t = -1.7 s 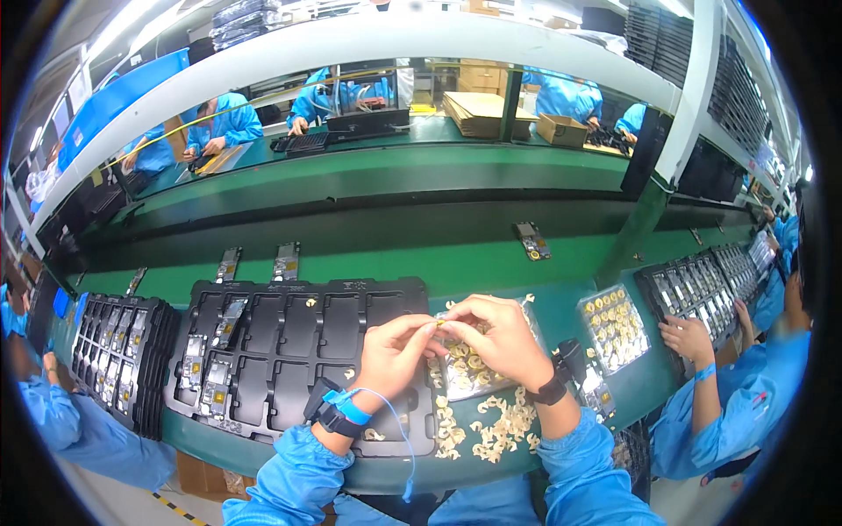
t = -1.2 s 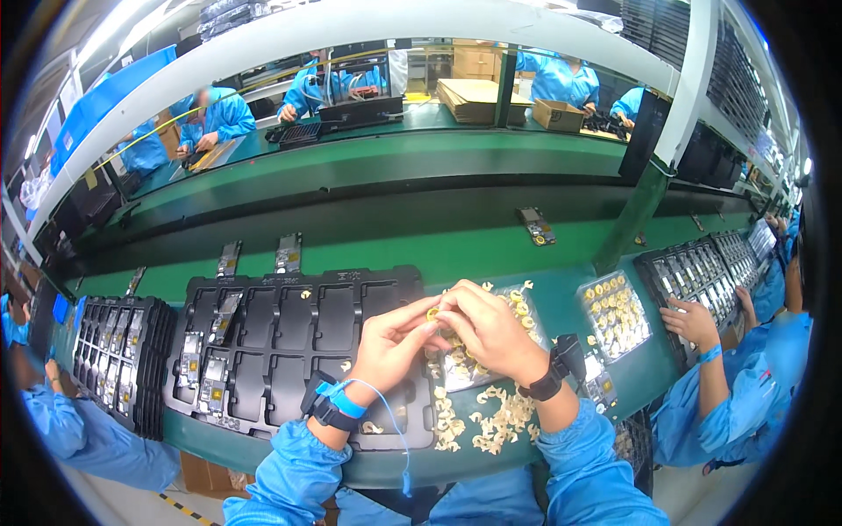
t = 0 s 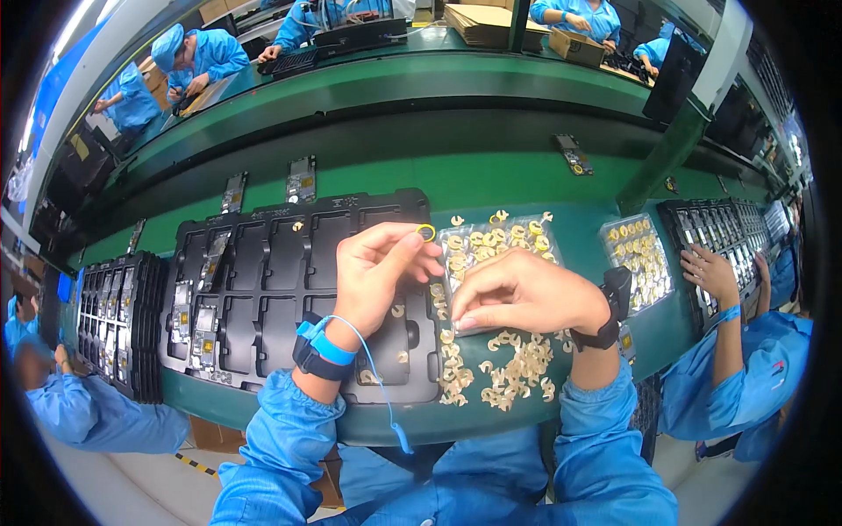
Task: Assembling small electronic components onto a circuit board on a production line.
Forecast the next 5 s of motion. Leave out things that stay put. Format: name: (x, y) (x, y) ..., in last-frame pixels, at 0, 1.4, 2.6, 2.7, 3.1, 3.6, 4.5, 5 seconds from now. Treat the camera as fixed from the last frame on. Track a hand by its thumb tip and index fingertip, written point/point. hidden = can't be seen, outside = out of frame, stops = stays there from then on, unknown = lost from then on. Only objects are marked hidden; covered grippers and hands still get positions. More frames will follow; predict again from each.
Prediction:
black circuit board: (301, 180) (301, 180) (348, 156) (366, 172) (445, 205) (471, 226) stops
small yellow-rimmed disc: (426, 233) (476, 215) (450, 231) (446, 239) (457, 261) (446, 271) stops
left hand: (417, 236)/(430, 231) (331, 187)/(334, 177) (322, 172)/(330, 158) (327, 189)/(344, 171) (403, 245)/(414, 209) (427, 261)/(443, 227) (438, 274)/(443, 228) (437, 272)/(438, 231)
right hand: (464, 326)/(473, 314) (479, 222)/(480, 224) (463, 239)/(465, 239) (457, 246)/(458, 244) (469, 263)/(472, 261) (462, 267)/(468, 266) stops

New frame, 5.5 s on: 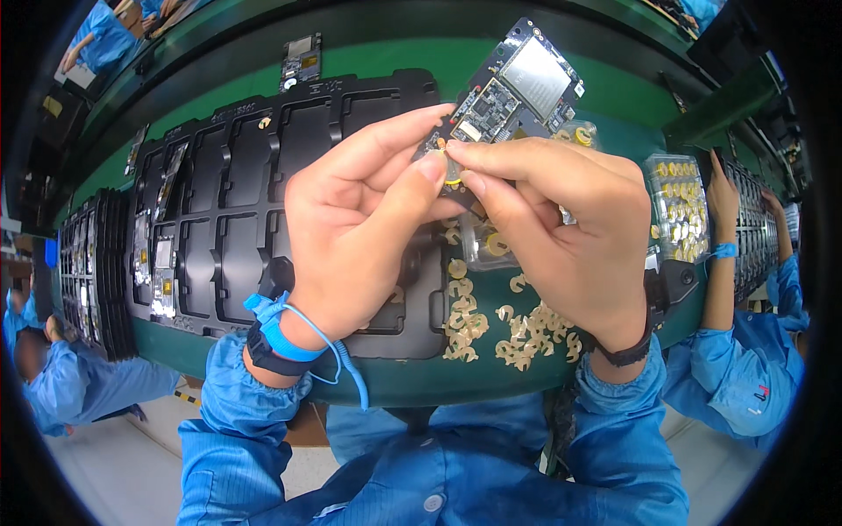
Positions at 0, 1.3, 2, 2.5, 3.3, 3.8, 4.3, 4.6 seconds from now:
black circuit board: (500, 112) (508, 97) (278, 54) (546, 33) (558, 19) stops
small yellow-rimmed disc: (450, 172) (437, 155) (517, 81) (539, 63) hidden hidden hidden hidden
left hand: (438, 160)/(438, 108) (426, 149)/(432, 107) (432, 150)/(432, 112) (385, 124)/(381, 95) (421, 137)/(426, 128) (429, 145)/(434, 138) (456, 158)/(467, 147) (447, 147)/(451, 131)
right hand: (484, 178)/(460, 147) (490, 174)/(467, 150) (502, 131)/(531, 103) (554, 36)/(556, 22) (546, 150)/(532, 132) (532, 151)/(530, 138) (491, 180)/(482, 164) (482, 165)/(480, 150)

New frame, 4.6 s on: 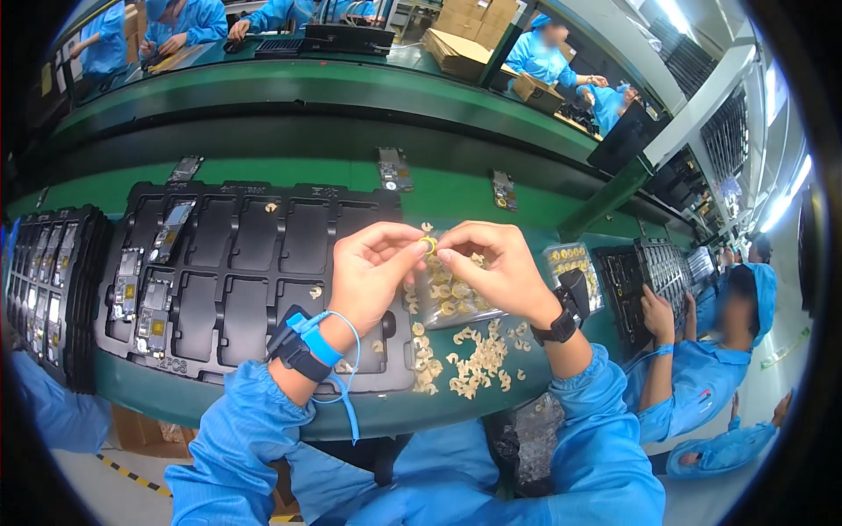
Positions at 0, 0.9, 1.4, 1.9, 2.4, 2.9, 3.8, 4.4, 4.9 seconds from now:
black circuit board: (393, 168) (393, 168) (393, 168) (393, 168) (393, 168) (393, 168) (393, 168) (393, 168) (468, 174)
small yellow-rimmed disc: (429, 245) (433, 244) (428, 247) (435, 250) (451, 267) (447, 277) (476, 279) (497, 281) (498, 210)
left hand: (423, 245)/(423, 236) (430, 256)/(432, 236) (425, 256)/(428, 240) (432, 257)/(444, 239) (443, 276)/(453, 263) (447, 286)/(455, 277) (438, 302)/(463, 291) (461, 290)/(485, 280) (427, 210)/(426, 209)
right hand: (444, 255)/(440, 248) (440, 259)/(443, 253) (436, 260)/(441, 256) (445, 261)/(449, 255) (466, 277)/(473, 272) (458, 284)/(466, 275) (481, 319)/(480, 317) (507, 277)/(496, 285) (460, 185)/(479, 169)

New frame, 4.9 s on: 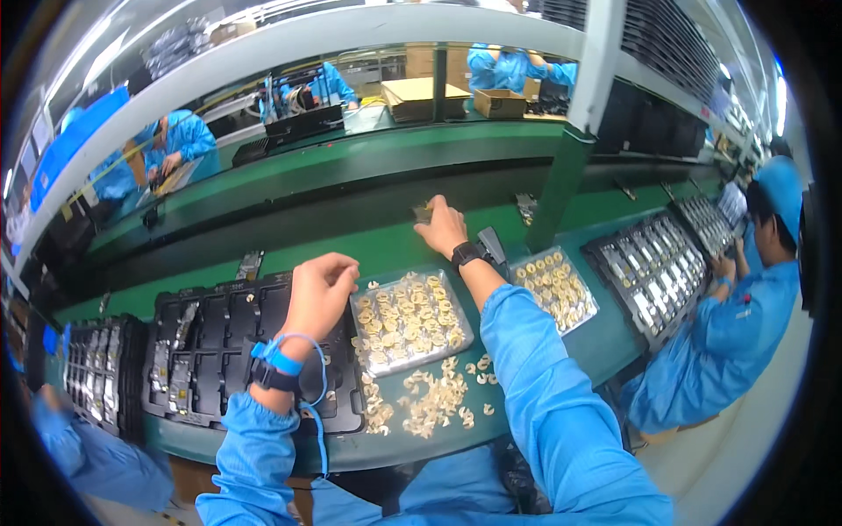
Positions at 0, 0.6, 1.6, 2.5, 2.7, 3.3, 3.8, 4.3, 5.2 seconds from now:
black circuit board: (424, 213) (424, 209) (330, 406) (328, 444) (327, 444) (316, 449) (313, 450) (306, 450) (306, 442)
small yellow-rimmed disc: (417, 248) (432, 195) (391, 402) (366, 454) (363, 454) (360, 454) (357, 452) (345, 450) (346, 451)
left hand: (350, 270)/(353, 268) (341, 305)/(347, 303) (331, 405)/(341, 392) (345, 450)/(353, 407) (344, 452)/(352, 411) (354, 463)/(349, 421) (352, 459)/(348, 417) (338, 454)/(335, 409) (340, 448)/(334, 415)
right hand: (417, 227)/(431, 205) (428, 228)/(439, 199) (388, 425)/(398, 397) (380, 453)/(381, 450) (377, 453)/(376, 450) (370, 455)/(375, 454) (370, 454)/(377, 453) (374, 459)/(347, 442) (374, 455)/(352, 436)

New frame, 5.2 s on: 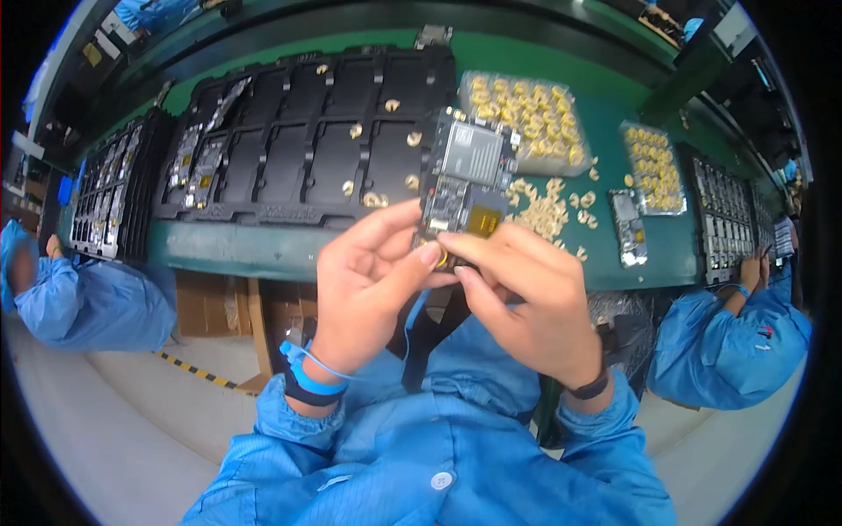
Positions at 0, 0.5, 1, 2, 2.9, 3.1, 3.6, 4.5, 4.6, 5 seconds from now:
black circuit board: (467, 188) (553, 30) (564, 24) (618, 3) stops
black circuit board: (434, 37) (434, 37) (434, 37) (410, 152) (424, 191) (427, 190) (437, 230) (450, 219) (453, 219) (444, 197)
small yellow-rimmed disc: (439, 256) (548, 67) hidden hidden hidden hidden hidden hidden hidden hidden
small yellow-rimmed disc: hidden hidden hidden hidden (474, 195) (435, 232) (438, 273) (442, 275) (443, 279) (459, 262)
left hand: (435, 250)/(433, 201) (440, 130)/(419, 87) (393, 182)/(396, 162) (417, 199)/(403, 147) (437, 245)/(434, 229) (436, 249)/(439, 237) (431, 280)/(434, 277) (446, 290)/(453, 261) (447, 294)/(455, 265) (459, 281)/(462, 255)
right hand: (476, 271)/(464, 232) (573, 53)/(580, 76) (500, 34)/(524, 34) (459, 116)/(462, 102) (494, 197)/(486, 198) (452, 241)/(447, 233) (456, 283)/(451, 275) (468, 277)/(470, 265) (488, 267)/(492, 257) (538, 247)/(544, 243)

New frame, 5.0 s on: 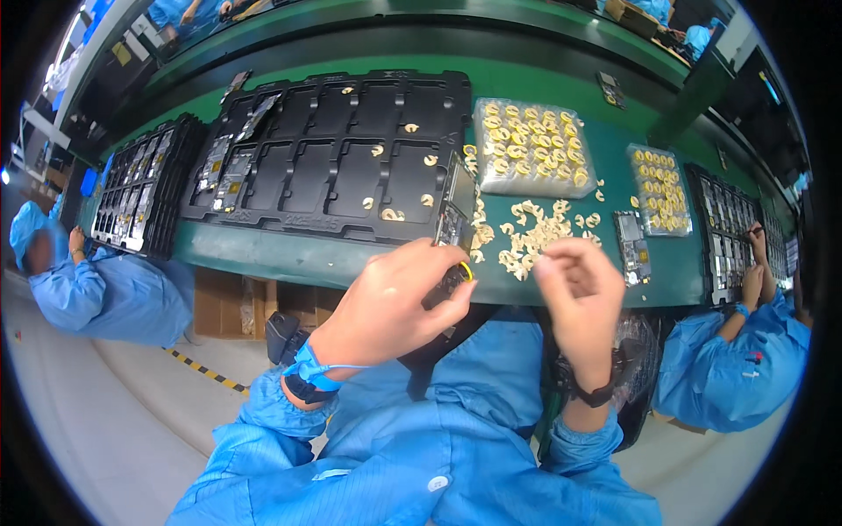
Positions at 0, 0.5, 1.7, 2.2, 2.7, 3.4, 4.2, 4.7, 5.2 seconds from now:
black circuit board: (454, 214) (463, 220) (486, 240) (491, 234) (494, 229) (487, 224) (478, 220) (482, 223) (489, 230)
small yellow-rimmed disc: (464, 272) (490, 265) (493, 270) (464, 295) (458, 295) (449, 290) (443, 278) (446, 281) (451, 286)
left hand: (464, 290)/(466, 265) (473, 282)/(470, 258) (461, 301)/(468, 243) (452, 306)/(469, 245) (457, 316)/(472, 251) (441, 301)/(460, 246) (443, 288)/(454, 235) (449, 293)/(460, 240) (447, 296)/(462, 247)
right hand: (539, 262)/(545, 258) (498, 273)/(496, 264) (504, 279)/(504, 277) (481, 291)/(485, 291) (478, 291)/(480, 290) (472, 294)/(473, 288) (466, 272)/(464, 264) (472, 277)/(471, 269) (476, 285)/(477, 279)

